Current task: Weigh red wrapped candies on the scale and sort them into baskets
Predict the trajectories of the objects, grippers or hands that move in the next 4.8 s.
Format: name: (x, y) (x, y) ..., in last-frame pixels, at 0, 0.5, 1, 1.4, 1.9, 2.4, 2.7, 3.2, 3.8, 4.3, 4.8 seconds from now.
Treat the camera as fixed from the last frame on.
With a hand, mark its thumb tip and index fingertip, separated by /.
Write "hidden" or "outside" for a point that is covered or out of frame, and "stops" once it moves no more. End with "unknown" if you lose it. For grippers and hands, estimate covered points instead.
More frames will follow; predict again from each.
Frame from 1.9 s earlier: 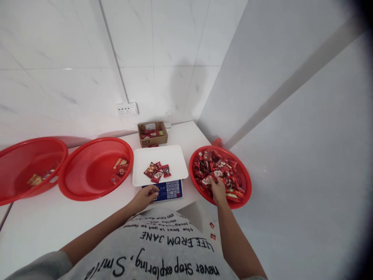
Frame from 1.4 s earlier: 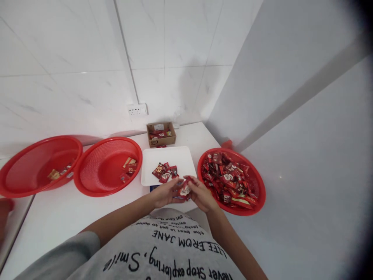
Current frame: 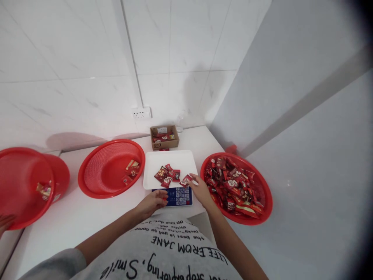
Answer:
red and white candy packet: (188, 180) (186, 180) (186, 180) (186, 180) (186, 180) (177, 177) hidden hidden hidden hidden hidden
small orange-red candy: (163, 198) (179, 197) (216, 190) (214, 190) stops
left hand: (165, 204)/(167, 193) (176, 203)/(177, 185) (165, 194)/(167, 181) (172, 188)/(173, 173) (176, 186)/(176, 172) (180, 192)/(182, 179) (166, 188)/(164, 172) (174, 182)/(173, 169) (176, 180)/(175, 164) (148, 177)/(144, 166) (97, 187)/(75, 186)
right hand: (187, 180)/(187, 173) (177, 197)/(178, 200) (213, 188)/(213, 189) (211, 188)/(211, 188) stops

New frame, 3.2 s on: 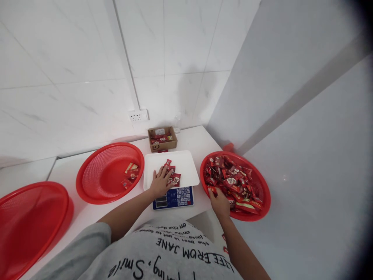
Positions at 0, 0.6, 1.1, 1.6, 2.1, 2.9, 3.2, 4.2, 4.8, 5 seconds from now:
red plastic basket: (30, 229) (30, 229) (30, 229) (30, 229) (30, 229) (14, 202) (53, 170) (106, 161) stops
red plastic basket: (110, 173) (110, 173) (110, 173) (110, 173) (109, 184) (27, 238) stops
left hand: (174, 183)/(173, 170) (177, 181)/(175, 165) (148, 179)/(144, 169) (96, 192)/(73, 193) (87, 191)/(70, 186) (83, 189)/(75, 179) (85, 189)/(87, 175) (95, 190)/(105, 183) (147, 178)/(148, 168) (168, 185)/(165, 168)

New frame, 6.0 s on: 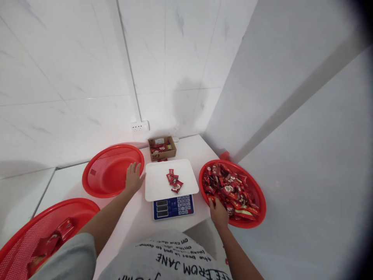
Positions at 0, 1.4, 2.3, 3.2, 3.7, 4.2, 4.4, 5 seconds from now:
bunch of red wrapped candies: (174, 182) (129, 173) (127, 178) stops
small orange-red candy: (212, 201) (211, 194) (170, 181) stops
red and yellow candy packet: hidden hidden hidden hidden hidden (205, 197) (184, 206) (172, 200)
left hand: (144, 173)/(140, 165) (131, 175)/(129, 173) (152, 190)/(153, 185) (181, 200)/(184, 197) (178, 203)/(182, 201) (187, 205)/(187, 198) (180, 200)/(183, 198) (167, 194)/(170, 195)
right hand: (211, 199)/(211, 199) (208, 192)/(207, 193) (219, 206)/(217, 201) (217, 195)/(212, 190) (220, 197)/(216, 194) (201, 194)/(200, 194) (184, 205)/(180, 199) (173, 196)/(174, 190)

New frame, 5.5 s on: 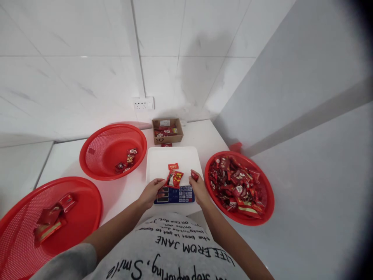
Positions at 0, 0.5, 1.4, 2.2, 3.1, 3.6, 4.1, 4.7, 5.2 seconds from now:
small dark red candy: (194, 176) (185, 171) (185, 171) (185, 171) (185, 171) (185, 171) (185, 171) hidden hidden
dark red candy packet: hidden hidden hidden hidden (200, 178) (185, 178) stops
left hand: (167, 179)/(165, 182) (166, 178)/(164, 174) (189, 182)/(191, 173) (166, 190)/(168, 185) (169, 198)/(172, 193) (169, 199)/(172, 193) (169, 198)/(172, 193) (170, 198)/(174, 194) (168, 187)/(169, 178)
right hand: (188, 175)/(190, 170) (188, 181)/(190, 173) (214, 191)/(213, 188) (209, 186)/(207, 181) (204, 174)/(201, 172) (211, 184)/(208, 179) (210, 187)/(207, 186) (186, 173)/(184, 169) (212, 190)/(210, 184)

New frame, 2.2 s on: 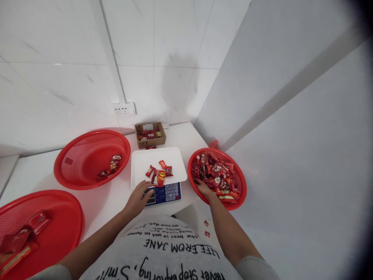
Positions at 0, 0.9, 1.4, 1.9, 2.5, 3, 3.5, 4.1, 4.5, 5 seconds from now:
dark red candy packet: hidden (183, 175) (170, 177) stops
left hand: (151, 190)/(153, 186) (155, 197)/(158, 193) (154, 198)/(157, 193) (155, 198)/(158, 193) (156, 197)/(159, 193) (153, 188)/(154, 179) (173, 178)/(170, 165) (133, 175)/(130, 165) (86, 187)/(75, 184) (85, 185)/(80, 185)
right hand: (194, 183)/(192, 178) (186, 170)/(184, 170) (194, 180)/(192, 176) (194, 183)/(191, 183) (170, 172)/(168, 169) (195, 185)/(193, 180) (196, 189)/(195, 187) stops

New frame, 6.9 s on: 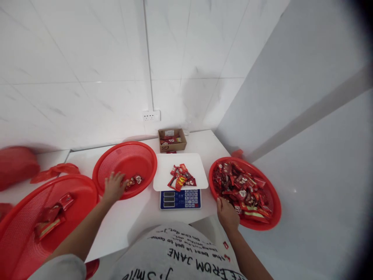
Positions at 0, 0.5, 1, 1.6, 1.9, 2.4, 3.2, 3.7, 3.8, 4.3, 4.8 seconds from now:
red plastic basket: (125, 170) (124, 173) (121, 189) stops
bunch of red wrapped candies: (132, 182) (132, 182) (114, 195) (112, 192) stops
red and yellow candy packet: (180, 182) (180, 182) (180, 182) (180, 182) (180, 182) (180, 182) (180, 181) (133, 178) (136, 180) (140, 178) (143, 177)
left hand: (127, 181)/(125, 175) (132, 202)/(138, 194) (125, 204)/(125, 195) unknown

